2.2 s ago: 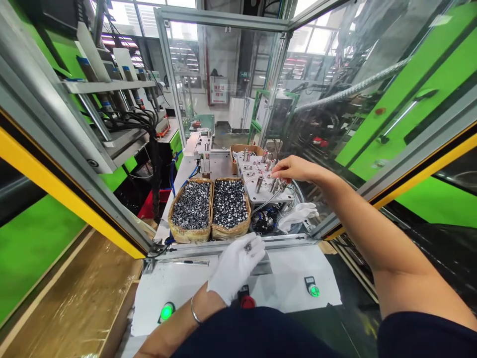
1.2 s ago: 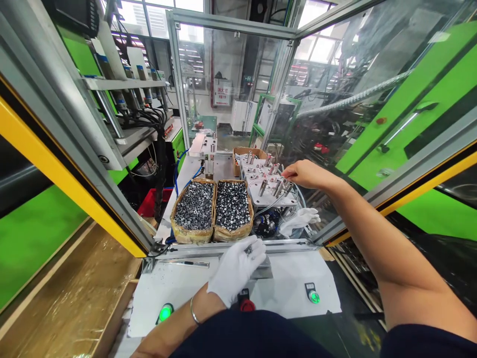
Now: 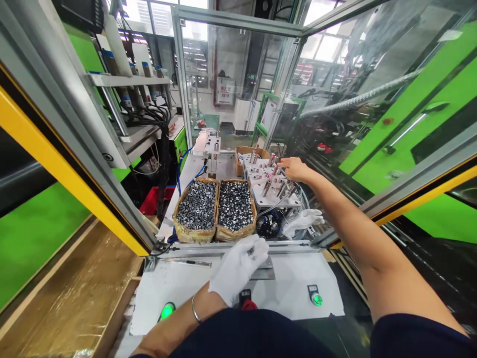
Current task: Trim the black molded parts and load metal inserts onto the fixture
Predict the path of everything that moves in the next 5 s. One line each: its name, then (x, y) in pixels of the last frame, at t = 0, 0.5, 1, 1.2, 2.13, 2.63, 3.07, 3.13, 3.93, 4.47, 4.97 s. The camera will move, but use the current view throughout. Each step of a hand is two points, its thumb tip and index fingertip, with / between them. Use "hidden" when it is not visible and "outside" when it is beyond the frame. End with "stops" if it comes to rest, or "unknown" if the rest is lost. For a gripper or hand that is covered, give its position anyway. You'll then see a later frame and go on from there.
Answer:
left hand: (252, 242)/(256, 236) (239, 228)/(256, 226) (234, 228)/(251, 229) (235, 228)/(252, 226) (206, 207)/(199, 192) (214, 255)/(212, 241) (216, 275)/(216, 264) (215, 274)/(216, 264) (215, 267)/(211, 258) (215, 218)/(214, 208) (223, 200)/(233, 198)

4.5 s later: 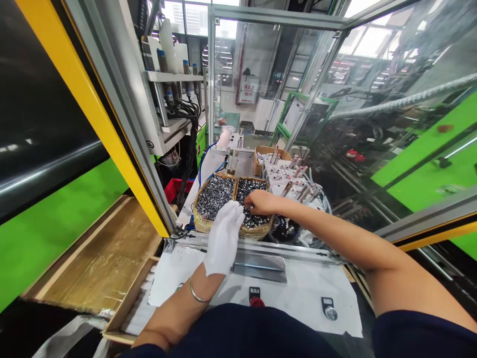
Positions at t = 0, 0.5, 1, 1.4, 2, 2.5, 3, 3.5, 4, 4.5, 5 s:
handful of small dark metal inserts: hidden (252, 208) (250, 211) (248, 213) (249, 215) (248, 221) (249, 219) (248, 219) (249, 220) (251, 221) hidden
left hand: (234, 211)/(233, 202) (242, 196)/(253, 195) unknown
right hand: (254, 211)/(248, 209) (254, 203)/(249, 204) (259, 204)/(254, 207) (280, 163)/(274, 165) (281, 171)/(279, 173) (284, 163)/(280, 166) (284, 165)/(282, 168) (253, 198)/(253, 200) (285, 172)/(282, 176) (282, 175)/(281, 176) (262, 191)/(261, 194)

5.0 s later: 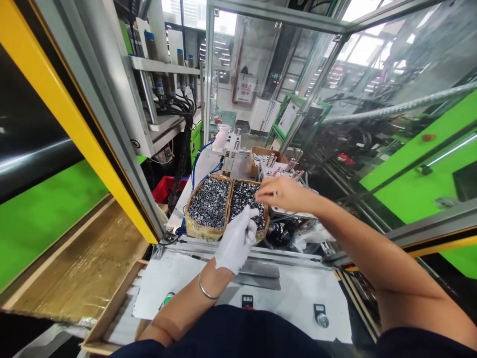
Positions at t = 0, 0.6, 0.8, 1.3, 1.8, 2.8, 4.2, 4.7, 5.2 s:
left hand: (250, 206)/(253, 212) (256, 211)/(256, 215) (257, 214)/(256, 213) (254, 208)/(253, 225) (261, 217)/(259, 219) (255, 216)/(265, 224) (167, 287)/(140, 270) (169, 289)/(133, 275) outside
right hand: (258, 196)/(257, 198) (287, 176)/(287, 179) (289, 175)/(287, 180) (252, 223)/(252, 223) (300, 181)/(295, 183) (278, 188)/(278, 192) (326, 313)/(336, 295) unknown

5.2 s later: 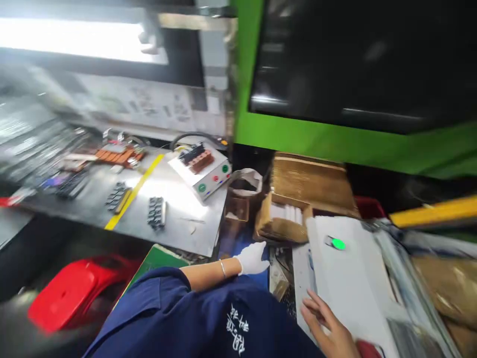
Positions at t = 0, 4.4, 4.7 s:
left hand: (268, 263)/(267, 243) (150, 281)/(160, 279) (146, 283)/(158, 281)
right hand: (307, 312)/(304, 294) (139, 277)/(143, 271) (179, 296)/(178, 294)

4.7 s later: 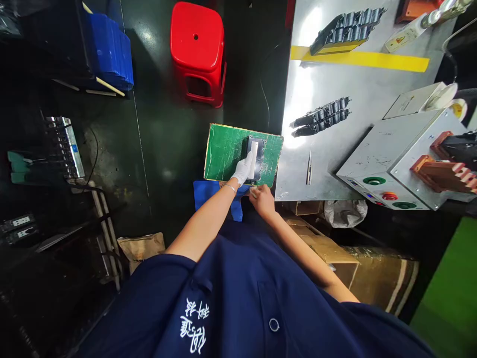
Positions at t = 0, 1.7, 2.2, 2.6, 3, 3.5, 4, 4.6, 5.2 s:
black molded part with a pale strip: (255, 159) (341, 210) (404, 240) (418, 260) (426, 279) (397, 274) (388, 266) (399, 244) (395, 266)
slim metal utility knife: (309, 168) (330, 174) (425, 210) outside outside outside outside outside outside
left hand: (252, 155)/(255, 167) (353, 218)/(339, 206) (422, 252)/(399, 228) (429, 277)/(414, 246) (440, 292)/(420, 268) (433, 282)/(403, 266) (420, 271)/(388, 258) (409, 250)/(385, 241) (434, 266)/(428, 226)
right hand: (251, 196)/(250, 192) (317, 176)/(317, 173) (370, 193)/(361, 192) (432, 250)/(406, 239) (456, 265)/(426, 236) (456, 267)/(404, 238) (448, 257)/(403, 240) (430, 243)/(389, 216) (444, 277)/(388, 233)

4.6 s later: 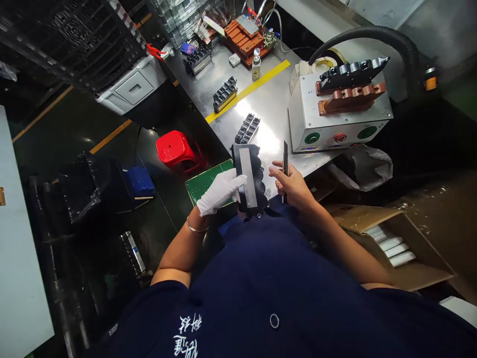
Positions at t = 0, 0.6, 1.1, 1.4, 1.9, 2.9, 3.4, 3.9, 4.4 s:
black molded part with a pale strip: (249, 179) (250, 191) (255, 203) (256, 204) (257, 203) (256, 204) (254, 202) stops
slim metal utility knife: (285, 169) (266, 180) (295, 174) (299, 173) (306, 171) (309, 177) (303, 183) (301, 177) (301, 175)
left hand: (249, 179)/(248, 181) (246, 179)/(241, 163) (251, 191)/(250, 172) (253, 191)/(251, 173) (256, 193)/(254, 174) (253, 191)/(250, 175) (249, 188)/(249, 174) stops
right hand: (268, 167)/(270, 165) (258, 181)/(253, 176) (275, 167)/(276, 173) (270, 167)/(278, 176) (273, 168)/(283, 175) (276, 173)/(286, 180) (271, 184)/(281, 188) stops

